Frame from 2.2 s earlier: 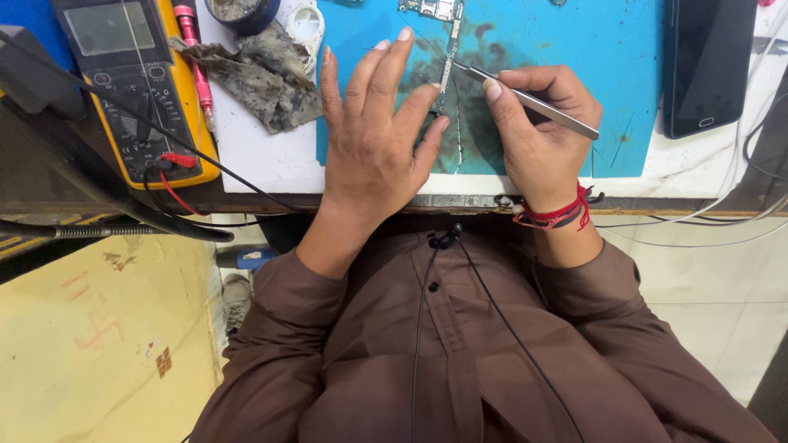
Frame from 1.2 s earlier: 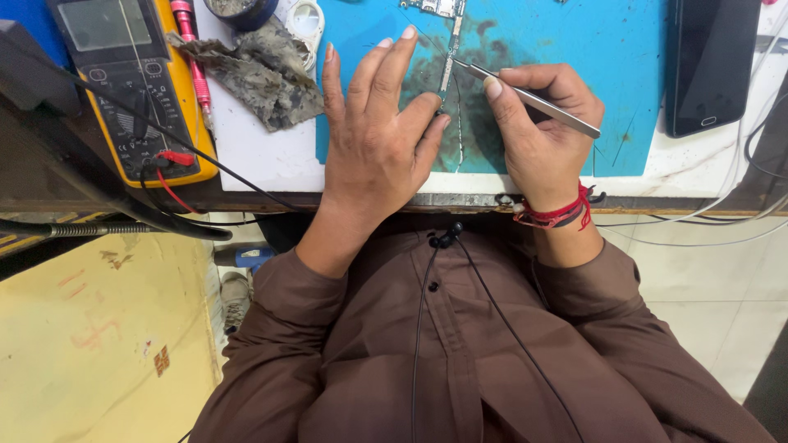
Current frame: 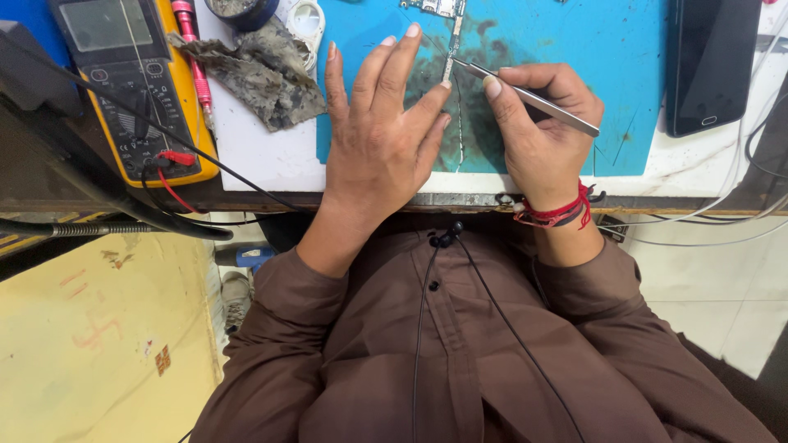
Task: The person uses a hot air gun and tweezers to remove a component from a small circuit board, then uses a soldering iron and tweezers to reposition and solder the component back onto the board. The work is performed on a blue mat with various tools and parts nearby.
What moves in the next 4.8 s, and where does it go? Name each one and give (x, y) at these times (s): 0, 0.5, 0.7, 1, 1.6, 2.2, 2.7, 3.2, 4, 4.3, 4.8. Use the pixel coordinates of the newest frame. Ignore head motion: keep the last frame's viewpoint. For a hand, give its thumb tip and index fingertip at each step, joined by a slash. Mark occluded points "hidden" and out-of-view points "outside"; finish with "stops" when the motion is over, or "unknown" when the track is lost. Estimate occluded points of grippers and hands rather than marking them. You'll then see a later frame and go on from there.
metal tweezers: (528, 97) (527, 98) (529, 97) (531, 97) (531, 97) (546, 91) hidden hidden (443, 108) (419, 162) (482, 31)
black and yellow hot air gun: (17, 106) (17, 106) (17, 106) (17, 106) (17, 106) (17, 106) outside (0, 177) (422, 100) (335, 153) (234, 212)
L-shaped phone circuit board: (456, 28) (456, 28) (456, 28) (456, 28) (456, 28) (456, 28) (456, 28) (456, 28) (456, 28) (456, 28) (454, 8)
left hand: (440, 121)/(440, 94) (442, 121)/(441, 96) (441, 119)/(441, 97) (441, 120)/(440, 95) (440, 118)/(438, 95) (143, 183)/(79, 181) (77, 177)/(56, 167) (47, 196)/(60, 202) (420, 293)/(406, 257) (277, 277)/(249, 185) (153, 336)/(134, 270)
right hand: (491, 84)/(504, 79) (492, 83)/(502, 79) (491, 84)/(503, 79) (493, 82)/(507, 77) (495, 82)/(507, 77) (524, 82)/(529, 65) unknown

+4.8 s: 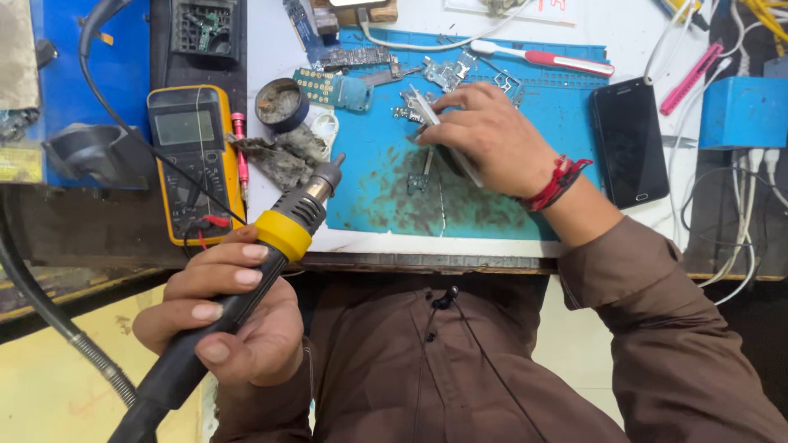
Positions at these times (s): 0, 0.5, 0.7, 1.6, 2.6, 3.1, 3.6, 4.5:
metal tweezers: (446, 135) (454, 143) (453, 139) (502, 126) (491, 168) stops
black and yellow hot air gun: (264, 261) (266, 269) (271, 247) (336, 146) (338, 90) (343, 92) stops
L-shaped phone circuit board: (422, 123) (426, 146) (428, 155) (452, 140) (457, 129) stops
left hand: (203, 344)/(191, 300) (181, 348)/(193, 291) (189, 299)/(198, 254) (368, 95)/(352, 127) (329, 32)/(342, 75) (335, 36)/(347, 79) stops
right hand: (450, 148)/(423, 139) (442, 152)/(436, 145) (443, 153)/(439, 145) (482, 117)/(483, 88) (468, 159)/(469, 146) stops

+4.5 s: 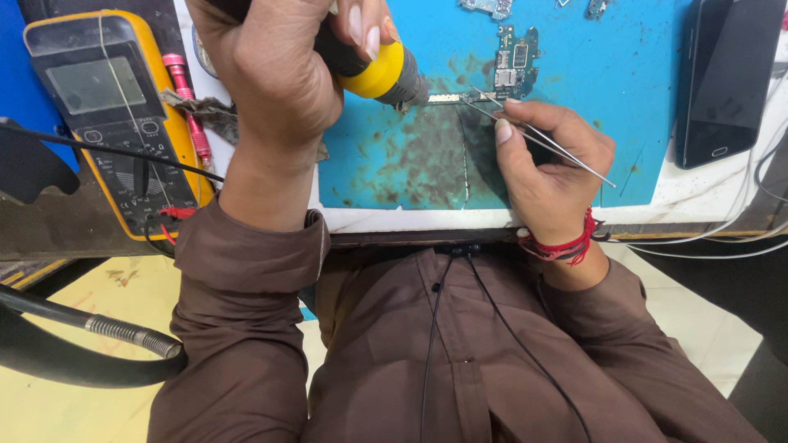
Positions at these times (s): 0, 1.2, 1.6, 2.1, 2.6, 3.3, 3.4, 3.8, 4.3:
black and yellow hot air gun: (343, 53) (364, 60) (366, 60) (351, 56) stops
left hand: outside/(350, 33) outside/(383, 22) outside/(375, 22) outside/(363, 25) outside/(354, 32) outside/(352, 34) stops

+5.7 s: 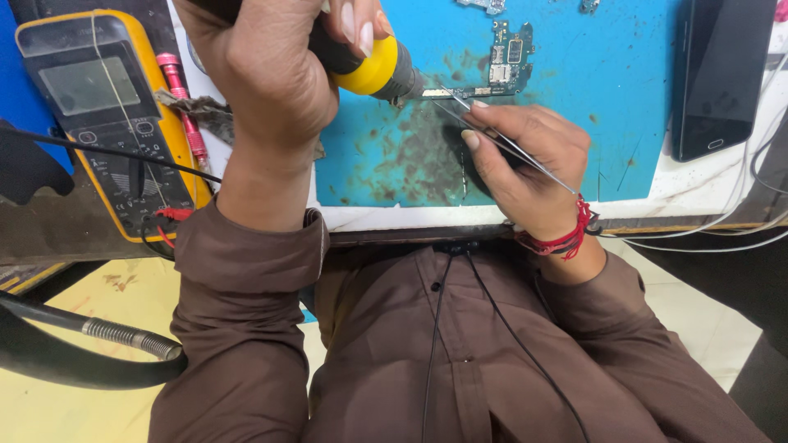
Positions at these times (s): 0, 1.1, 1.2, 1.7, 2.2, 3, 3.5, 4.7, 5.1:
metal tweezers: (510, 145) (508, 141) (506, 140) (509, 141) (536, 135) (531, 137) (520, 136) (517, 137) (515, 141)
black and yellow hot air gun: (337, 49) (342, 50) (342, 50) (341, 49) (351, 53) (354, 54) (349, 53) stops
left hand: outside/(347, 21) outside/(348, 23) outside/(348, 22) outside/(346, 22) outside/(360, 28) outside/(361, 32) outside/(351, 19) stops
right hand: (471, 133)/(480, 107) (471, 133)/(482, 108) (471, 133)/(481, 107) (476, 130)/(486, 106) (504, 117)/(509, 102) (495, 121)/(503, 103) (486, 123)/(494, 105) (482, 125)/(491, 105) (481, 132)/(496, 107)

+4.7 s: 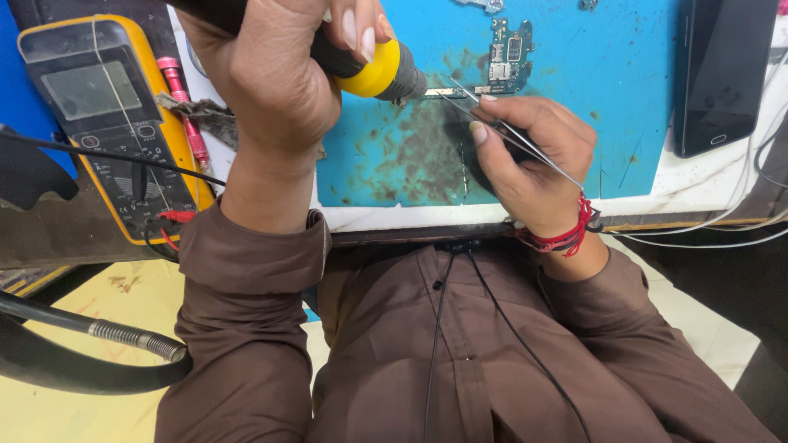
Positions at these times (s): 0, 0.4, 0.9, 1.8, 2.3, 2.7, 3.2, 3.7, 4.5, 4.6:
metal tweezers: (513, 135) (512, 139) (499, 139) (496, 137) (498, 135) (497, 135) (497, 136) (498, 136) (512, 137) (515, 136)
right hand: (478, 123)/(487, 103) (477, 131)/(492, 106) (467, 135)/(485, 109) (464, 132)/(479, 112) (464, 129)/(480, 110) (464, 130)/(480, 111) (464, 131)/(480, 111) (465, 130)/(481, 111) (477, 126)/(493, 109) (483, 123)/(498, 108)

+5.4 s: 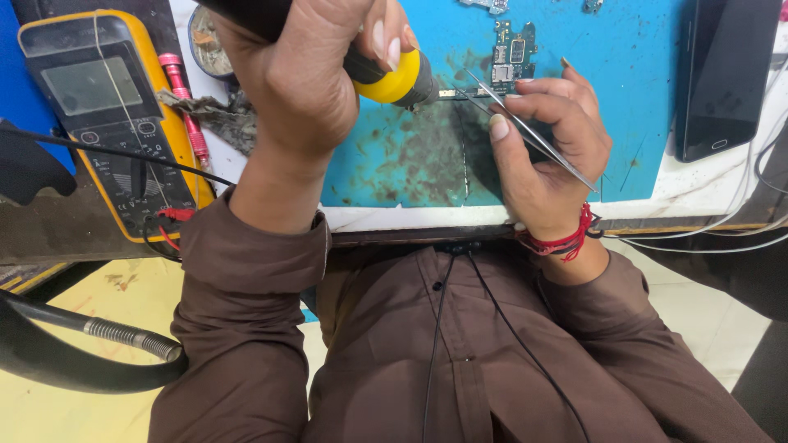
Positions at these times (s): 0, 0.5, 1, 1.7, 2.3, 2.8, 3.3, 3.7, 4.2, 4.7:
metal tweezers: (529, 133) (542, 131) (569, 141) (571, 154) (571, 158) (606, 154) (576, 90) stops
black and yellow hot air gun: (362, 58) (376, 68) (260, 222) outside (15, 185) stops
left hand: outside/(379, 31) outside/(388, 42) (92, 304)/(190, 228) outside (120, 281)/(181, 248) (416, 146)/(411, 70) (428, 141)/(424, 86) (431, 142)/(429, 85) (432, 148)/(430, 97) (434, 150)/(433, 95)
right hand: (499, 121)/(515, 109) (513, 114)/(530, 104) (539, 119)/(549, 108) (531, 131)/(541, 119) (541, 146)/(553, 124) (551, 158)/(586, 112) (685, 122)/outside (696, 131)/outside (602, 202)/(678, 143) (483, 176)/(524, 126)

